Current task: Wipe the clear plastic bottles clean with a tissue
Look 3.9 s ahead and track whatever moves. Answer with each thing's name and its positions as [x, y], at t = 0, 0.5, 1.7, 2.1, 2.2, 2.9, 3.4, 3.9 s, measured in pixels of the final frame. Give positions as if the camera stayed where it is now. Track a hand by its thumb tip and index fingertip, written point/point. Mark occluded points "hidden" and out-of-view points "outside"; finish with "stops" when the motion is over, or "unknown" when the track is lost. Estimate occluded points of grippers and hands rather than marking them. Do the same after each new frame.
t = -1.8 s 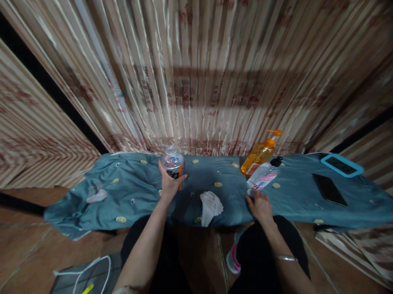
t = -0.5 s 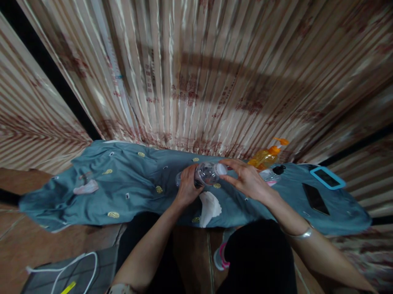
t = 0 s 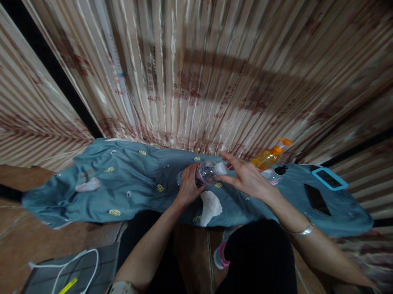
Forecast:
clear plastic bottle with orange label: [202, 173] [202, 174] hidden hidden [201, 174] [200, 167] [198, 168] [194, 169]
white bottle cap: [221, 168] [220, 169] hidden hidden hidden [204, 151] [202, 150] [200, 153]
white tissue: [210, 206] [210, 206] [208, 168] [199, 173] [203, 173] [211, 174] [202, 191] [206, 166]
right hand: [216, 174]/[219, 161] [218, 173]/[219, 163] [204, 168]/[213, 154] [198, 180]/[193, 168] [199, 171]/[199, 163] [205, 167]/[204, 163] [202, 172]/[201, 170] [196, 177]/[205, 161]

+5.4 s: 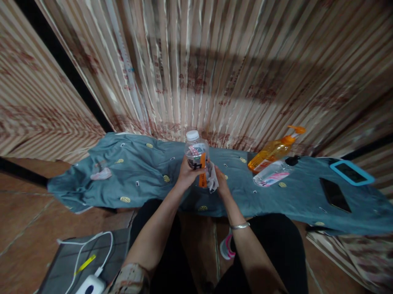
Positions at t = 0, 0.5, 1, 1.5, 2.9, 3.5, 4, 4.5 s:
clear plastic bottle with orange label: [197, 158] [200, 160] [203, 161] [210, 163] [208, 165] [199, 163] [196, 159] [189, 156]
white bottle cap: [192, 136] [197, 137] [202, 139] [219, 143] [210, 144] [192, 135] [192, 134] [187, 132]
white tissue: [212, 177] [211, 185] [216, 167] [218, 180] [220, 171] [218, 191] [207, 196] [195, 187]
right hand: [212, 163]/[208, 164] [210, 174]/[205, 173] [217, 155]/[213, 155] [222, 164]/[218, 165] [222, 157]/[218, 156] [210, 169]/[204, 170] [210, 179]/[205, 179] [185, 192]/[188, 183]

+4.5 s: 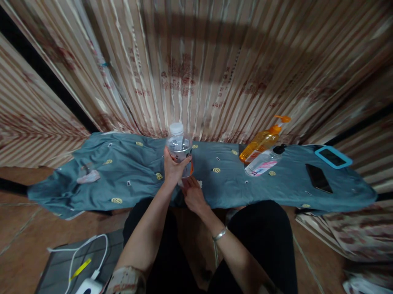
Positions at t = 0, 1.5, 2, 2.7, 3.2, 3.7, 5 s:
clear plastic bottle with orange label: [181, 153] hidden [157, 148] [151, 151] [170, 156] [180, 158] hidden
white bottle cap: [176, 128] hidden [152, 130] [146, 132] [166, 136] [178, 138] hidden
white tissue: [189, 183] [219, 157] [182, 183] [201, 184] [184, 190] [231, 181] [211, 173]
right hand: [179, 188]/[181, 179] [210, 161]/[213, 155] [180, 192]/[178, 183] [200, 196]/[199, 186] [180, 202]/[180, 192] [224, 188]/[227, 181] [202, 181]/[204, 172]

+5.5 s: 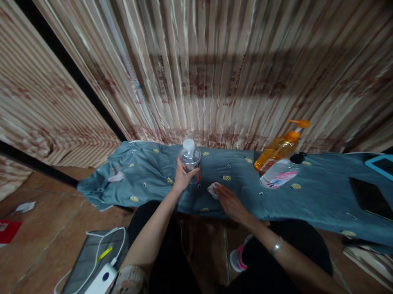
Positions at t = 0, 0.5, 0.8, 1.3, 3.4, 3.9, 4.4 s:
clear plastic bottle with orange label: [190, 162] [173, 154] [150, 155] [156, 153] [173, 153] stops
white bottle cap: [189, 145] [166, 139] [141, 141] [148, 138] [169, 137] stops
white tissue: [214, 189] [197, 183] [173, 165] [226, 181] [223, 185] stops
black smartphone: [371, 198] [371, 198] [371, 198] [371, 198] [371, 198] [372, 207] [374, 216]
left hand: [199, 169]/[185, 155] [183, 161]/[165, 151] [162, 159]/[141, 152] [169, 157]/[149, 149] [184, 162]/[170, 158] [181, 174]/[159, 161] [179, 188]/[156, 172]
right hand: [211, 200]/[210, 189] [193, 195]/[192, 185] [167, 176]/[168, 168] [222, 193]/[221, 182] [336, 199]/[354, 196] unknown

